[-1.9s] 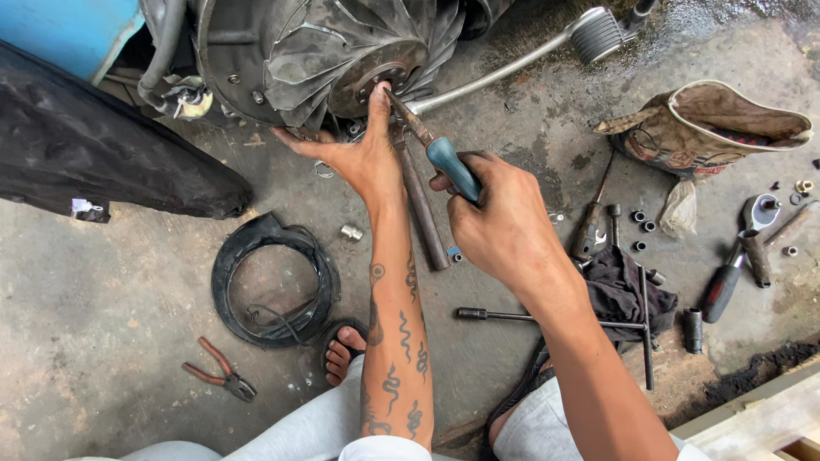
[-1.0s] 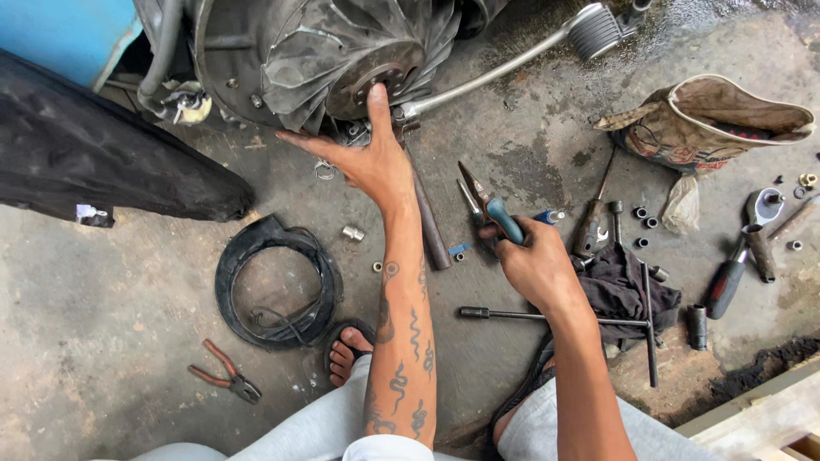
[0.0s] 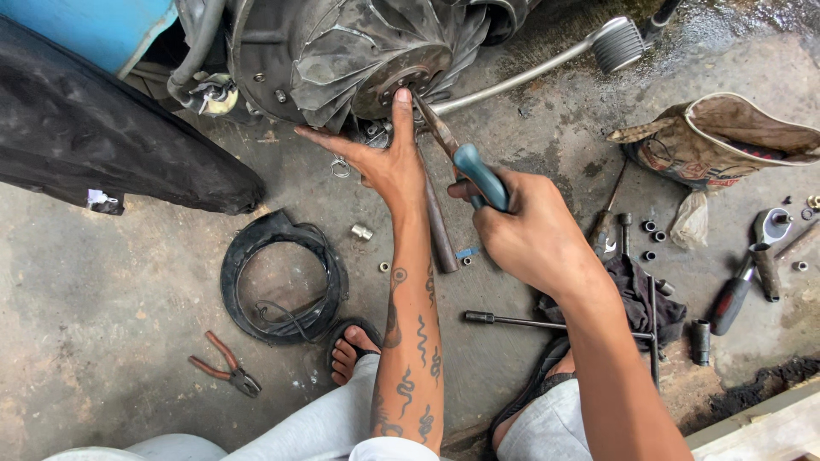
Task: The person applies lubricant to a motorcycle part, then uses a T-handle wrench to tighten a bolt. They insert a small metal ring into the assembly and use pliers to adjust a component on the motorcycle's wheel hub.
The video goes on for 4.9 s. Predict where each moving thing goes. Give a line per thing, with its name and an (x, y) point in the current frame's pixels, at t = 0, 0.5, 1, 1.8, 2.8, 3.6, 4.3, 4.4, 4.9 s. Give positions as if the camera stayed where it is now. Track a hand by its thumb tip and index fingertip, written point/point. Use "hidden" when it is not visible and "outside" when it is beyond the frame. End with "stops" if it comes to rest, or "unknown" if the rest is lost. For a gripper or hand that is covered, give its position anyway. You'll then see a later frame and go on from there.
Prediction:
blue and orange long-nose pliers: (460, 154) (453, 138) (451, 133) (452, 148) (497, 207) (513, 238) stops
black T-handle socket wrench: (559, 327) (559, 327) (559, 327) (559, 327) (559, 327) (581, 334) (632, 325) (619, 340) (513, 326)
left hand: (399, 97)/(299, 134) (398, 93)/(298, 132) (401, 96)/(303, 133) (391, 99)/(303, 131) (396, 102)/(303, 132) (480, 299)/(470, 308) (464, 208)/(458, 202) (457, 168)/(448, 155) (426, 147)/(431, 125)
right hand: (493, 220)/(450, 203) (490, 194)/(450, 191) (485, 190)/(447, 188) (472, 212)/(443, 154) (515, 259)/(485, 222) (520, 255)/(526, 254) (710, 339)/(699, 309) (675, 376)/(630, 331) (511, 367)/(516, 327)

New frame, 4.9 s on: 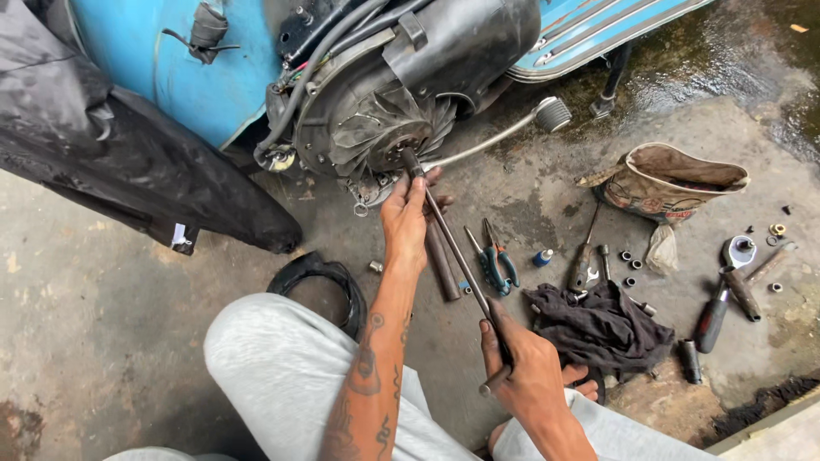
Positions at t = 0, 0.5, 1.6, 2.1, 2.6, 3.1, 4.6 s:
black T-handle socket wrench: (461, 262) (446, 252) (448, 249) (452, 250) (455, 256) (478, 270) (545, 338)
left hand: (420, 179)/(424, 167) (415, 172)/(418, 165) (421, 186)/(430, 179) (424, 189)/(431, 181) (427, 192)/(436, 186) (398, 192)/(425, 187) (455, 315)/(462, 319)
right hand: (486, 330)/(489, 303) (475, 321)/(477, 291) (478, 315)/(482, 284) (479, 307)/(473, 286) (486, 306)/(464, 291) (526, 323)/(518, 328) (609, 341)/(631, 346)

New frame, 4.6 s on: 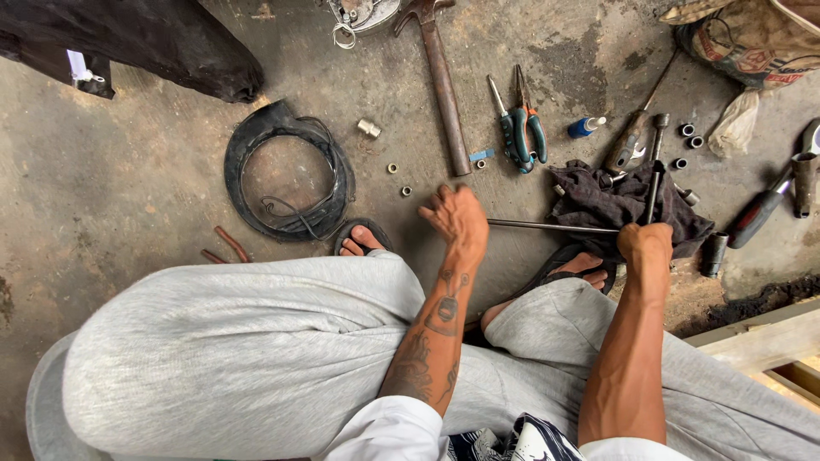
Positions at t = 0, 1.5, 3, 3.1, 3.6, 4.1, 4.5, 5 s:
black T-handle socket wrench: (564, 228) (810, 173) stops
small flanged metal nut: (392, 168) (650, 215) (646, 215) (642, 216) (645, 210) (639, 206) (639, 193) (644, 193)
left hand: (462, 195)/(468, 201) (686, 225)/(684, 184) (666, 217)/(689, 188) (673, 220)/(683, 188) (659, 212)/(684, 187) (650, 200)/(673, 184) (661, 188)/(688, 165) (665, 194)/(674, 174)
right hand: (632, 232)/(653, 238) (674, 216)/(652, 213) (666, 221)/(635, 207) (668, 226)/(641, 210) (669, 215)/(647, 202) (659, 208)/(654, 199) (658, 198)/(651, 194) (666, 199)/(650, 200)

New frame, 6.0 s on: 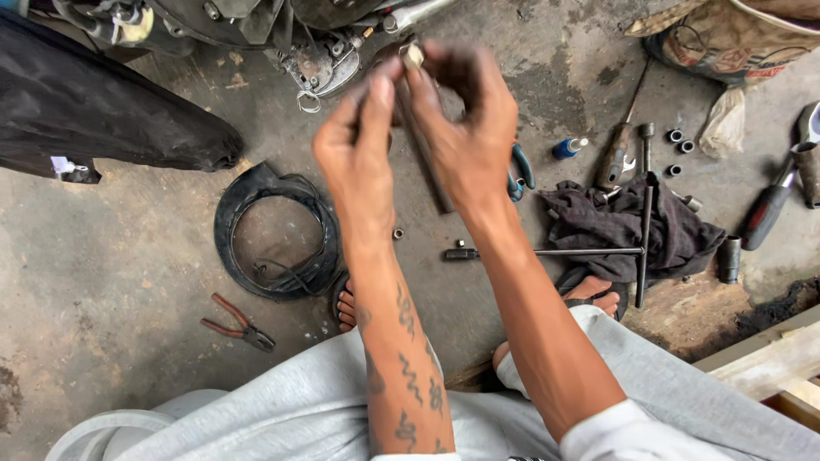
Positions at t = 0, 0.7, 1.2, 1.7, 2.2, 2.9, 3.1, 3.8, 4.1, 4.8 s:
left hand: (384, 86)/(390, 62) (332, 39)/(350, 19) (344, 14)/(347, 51) (346, 5)/(345, 38) (313, 25)/(336, 55) (290, 58)/(322, 78) (288, 56)/(321, 78) (294, 62)/(327, 86) (303, 64)/(333, 86) (303, 61)/(335, 83)
right hand: (413, 74)/(423, 51) (373, 8)/(387, 17) (380, 6)/(401, 7) (375, 8)/(399, 14) (370, 7)/(379, 10) outside/(375, 32) (364, 0)/(376, 45) (371, 5)/(385, 21) (369, 6)/(383, 26) outside/(383, 16)

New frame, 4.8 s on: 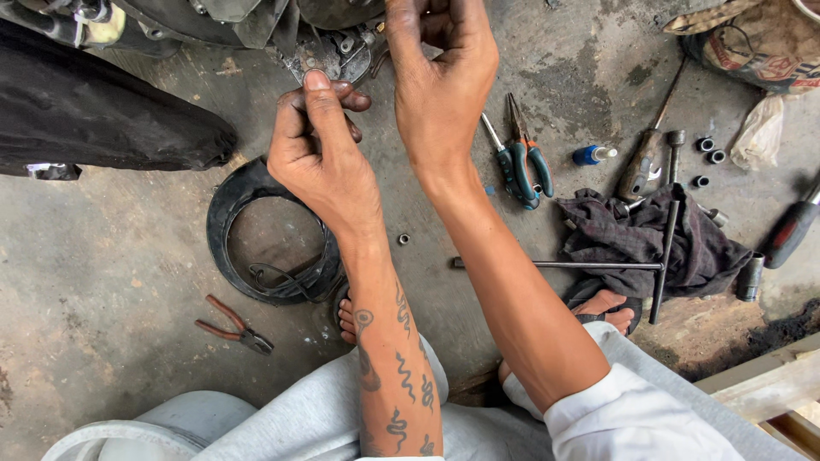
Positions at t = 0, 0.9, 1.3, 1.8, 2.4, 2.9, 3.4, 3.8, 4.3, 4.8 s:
blue and orange long-nose pliers: (525, 145) (525, 145) (525, 145) (525, 145) (525, 145) (537, 145) (491, 148) (457, 119) (466, 84) (478, 69)
left hand: (311, 80)/(348, 103) (310, 80)/(348, 103) (322, 83)/(359, 104) (361, 86)/(376, 92) (442, 191)/(435, 201) (489, 180)/(483, 185) (470, 116)/(493, 115) (428, 79)/(461, 85) (438, 60)/(469, 77) (449, 47)/(439, 110)

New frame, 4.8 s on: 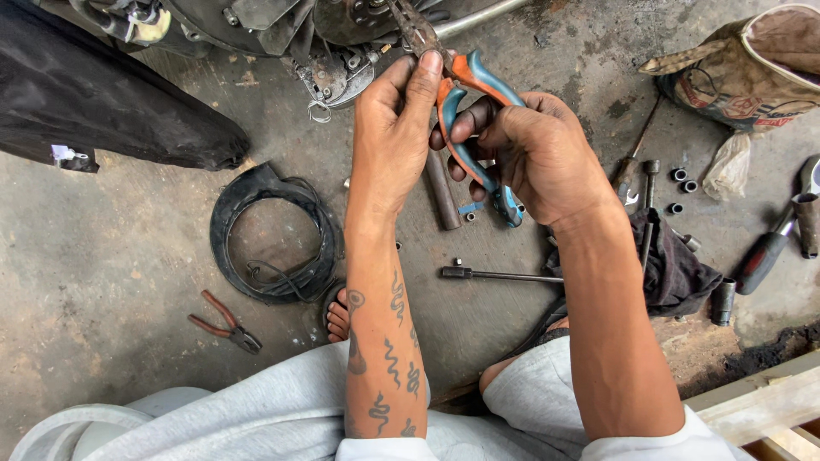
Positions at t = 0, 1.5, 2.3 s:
blue and orange long-nose pliers: (454, 74) (463, 130) (480, 206)
left hand: (433, 57)/(424, 109) (367, 69)/(404, 62) (458, 228)/(454, 225)
right hand: (487, 145)/(463, 144) (520, 184)/(490, 204) (482, 245)/(493, 237)

